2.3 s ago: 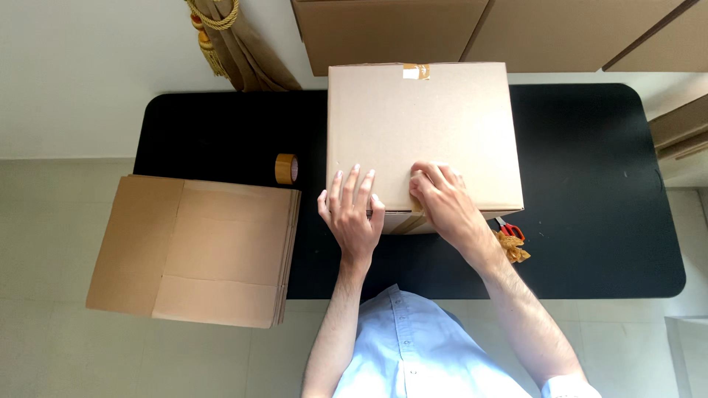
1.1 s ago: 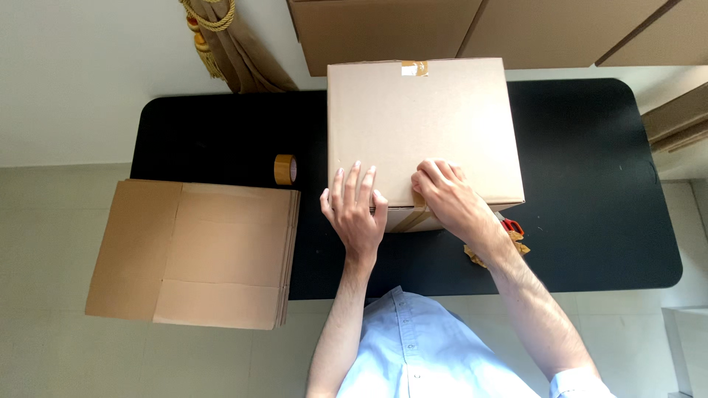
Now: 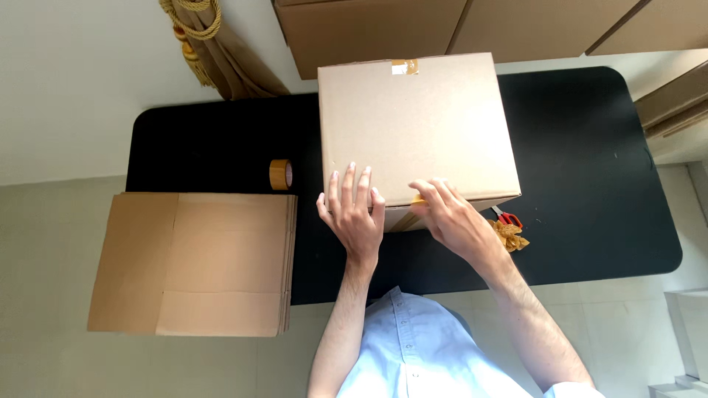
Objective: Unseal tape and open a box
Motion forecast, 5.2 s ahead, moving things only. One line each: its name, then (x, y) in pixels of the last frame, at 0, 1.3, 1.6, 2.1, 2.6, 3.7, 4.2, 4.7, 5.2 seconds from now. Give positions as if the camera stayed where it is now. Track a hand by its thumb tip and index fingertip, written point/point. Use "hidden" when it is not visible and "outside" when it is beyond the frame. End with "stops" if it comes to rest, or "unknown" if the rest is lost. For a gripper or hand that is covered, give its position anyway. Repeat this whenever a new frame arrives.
strip of brown packing tape: (413, 211) (422, 225) (422, 225) (421, 226) (422, 227) (428, 225) stops
left hand: (373, 191)/(369, 171) (412, 215)/(402, 184) (413, 214)/(401, 183) (412, 214)/(401, 183) (412, 215)/(401, 183) (419, 212)/(405, 183) stops
right hand: (419, 209)/(411, 186) (424, 226)/(424, 219) (427, 225)/(425, 218) (426, 229)/(424, 221) (428, 230)/(423, 224) (429, 227)/(428, 221) (435, 226)/(429, 222) (436, 227)/(430, 223) (438, 232)/(430, 230)

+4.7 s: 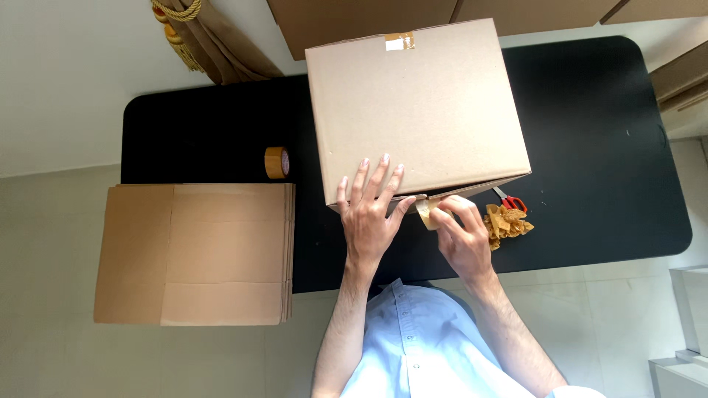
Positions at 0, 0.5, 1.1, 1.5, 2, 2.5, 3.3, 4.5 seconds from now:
cardboard box: (416, 116) (416, 116) (416, 116) (416, 116) (417, 108) (421, 111) (423, 91) (403, 181)
strip of brown packing tape: (427, 214) (430, 216) (433, 216) (426, 214) (430, 213) (451, 203) (432, 168) (406, 191)
left hand: (416, 199)/(403, 169) (417, 197)/(404, 168) (413, 196)/(399, 167) (408, 197)/(394, 175) (387, 205)/(312, 194) (383, 215)/(344, 198) (363, 175)/(334, 170) (375, 167)/(356, 150)
right hand: (435, 216)/(428, 212) (436, 222)/(428, 219) (426, 235)/(438, 227) (424, 225)/(441, 216) (436, 220)/(437, 218) (454, 206)/(456, 204) (464, 151)/(468, 150) (428, 133)/(432, 132)

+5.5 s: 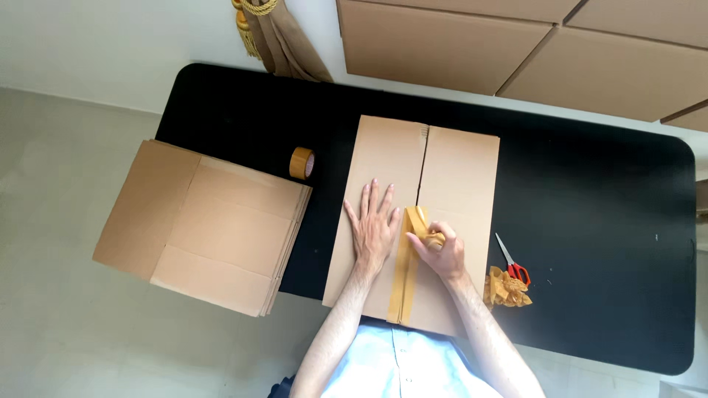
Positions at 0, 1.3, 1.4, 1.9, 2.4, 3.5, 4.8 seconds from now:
cardboard box: (414, 224) (414, 224) (414, 224) (422, 222) (422, 211) (424, 189) (424, 186)
strip of brown packing tape: (410, 249) (411, 273) (409, 274) (416, 275) (418, 263) (417, 265) (411, 298)
left hand: (397, 210)/(393, 187) (398, 208)/(394, 186) (398, 209)/(393, 187) (423, 289)/(414, 250) (406, 317)/(407, 249) (399, 291)/(408, 228) (396, 289)/(408, 231)
right hand: (410, 235)/(433, 225) (409, 279)/(414, 276) (400, 281)/(410, 280) (430, 264)/(436, 260) (426, 253)/(454, 230) (417, 274)/(425, 270) (406, 317)/(407, 314)

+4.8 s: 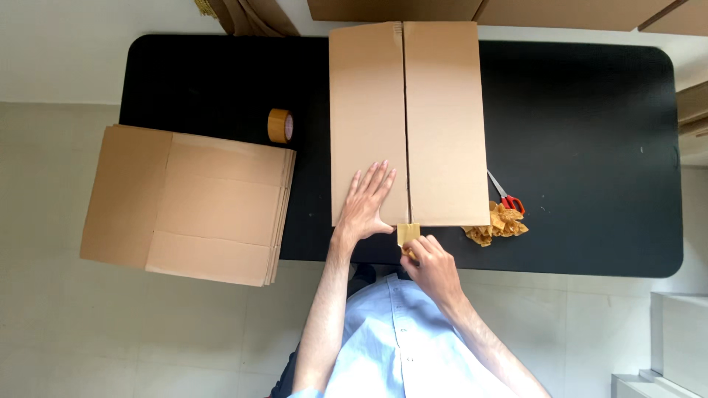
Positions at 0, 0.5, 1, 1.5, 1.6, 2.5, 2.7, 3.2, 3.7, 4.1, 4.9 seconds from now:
strip of brown packing tape: (408, 237) (412, 244) (416, 246) (425, 247) (424, 249) (489, 243) (497, 223) (509, 214) (508, 212) (513, 210) (509, 188)
left hand: (392, 232)/(396, 171) (393, 232)/(396, 173) (396, 232)/(395, 174) (397, 231)/(396, 173) (398, 231)/(396, 174) (397, 229)/(395, 171) (396, 229)/(394, 171) (397, 230)/(395, 171) (397, 229)/(396, 172) (397, 227)/(396, 171) (403, 185)/(390, 159)
right hand: (406, 256)/(407, 253) (414, 266)/(412, 263) (425, 271)/(423, 269) (435, 275)/(431, 271) (435, 274)/(430, 271) (506, 255)/(509, 257) (511, 232)/(513, 234) (508, 220)/(503, 218) (504, 222)/(504, 220) (525, 221)/(525, 219) (401, 218)/(431, 167)

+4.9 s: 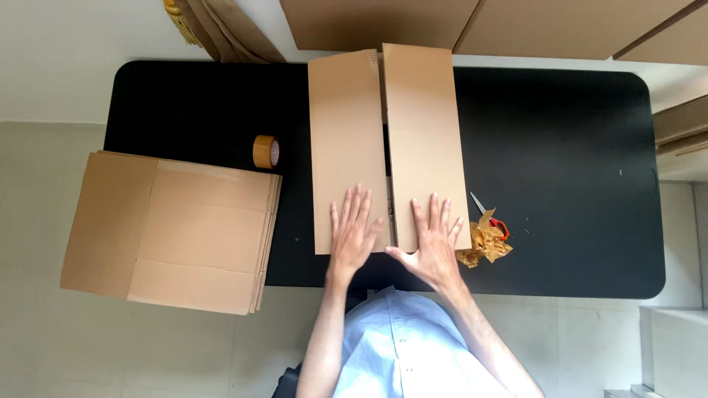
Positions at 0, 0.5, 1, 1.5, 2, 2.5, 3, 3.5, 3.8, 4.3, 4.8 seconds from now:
cardboard box: (387, 153) (387, 153) (391, 154) (390, 154) (407, 153) (407, 153) (412, 153) (398, 154) (402, 152) (405, 151) (391, 153)
left hand: (383, 219)/(371, 190) (391, 214)/(364, 186) (395, 220)/(361, 186) (393, 221)/(361, 188) (396, 222)/(366, 187) (396, 222)/(365, 185) (366, 218)/(340, 179) (299, 222)/(301, 183) (315, 216)/(307, 181) (399, 205)/(394, 190) (376, 191)/(368, 179)
right hand: (382, 251)/(411, 199) (384, 254)/(411, 205) (391, 253)/(418, 204) (449, 238)/(462, 197) (519, 235)/(508, 213) (517, 232)/(502, 213) (519, 233)/(503, 213) (520, 234)/(504, 212) (509, 236)/(505, 212) (443, 220)/(434, 209) (400, 171)/(400, 152)

